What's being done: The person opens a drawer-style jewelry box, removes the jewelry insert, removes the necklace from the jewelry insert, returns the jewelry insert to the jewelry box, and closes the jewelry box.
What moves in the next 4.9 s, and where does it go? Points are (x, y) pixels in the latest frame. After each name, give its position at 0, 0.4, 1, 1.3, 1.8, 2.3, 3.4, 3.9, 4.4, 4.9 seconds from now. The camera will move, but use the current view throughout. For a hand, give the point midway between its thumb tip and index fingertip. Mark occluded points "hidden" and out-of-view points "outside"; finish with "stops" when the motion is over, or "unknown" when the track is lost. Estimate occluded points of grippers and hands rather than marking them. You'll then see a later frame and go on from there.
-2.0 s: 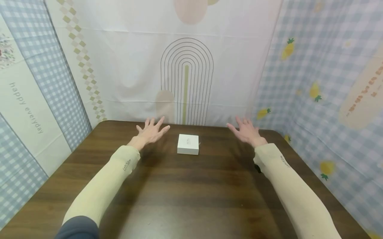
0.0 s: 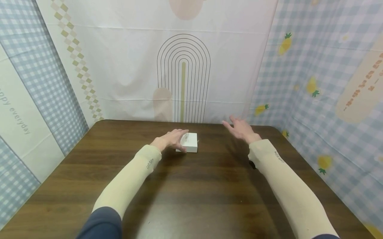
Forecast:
left hand: (188, 140) (186, 140) (182, 146) stops
right hand: (228, 118) (227, 119) (227, 119) (227, 119) (225, 121) (222, 128) (214, 137) (210, 139) (207, 140) (205, 141)

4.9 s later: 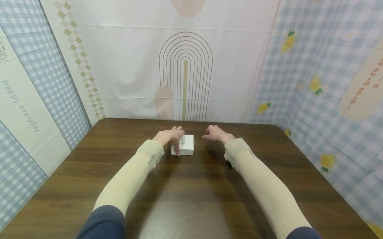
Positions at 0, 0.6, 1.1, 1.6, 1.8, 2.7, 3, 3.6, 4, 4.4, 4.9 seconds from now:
right hand: (207, 140) (202, 141) (199, 143) (199, 144) stops

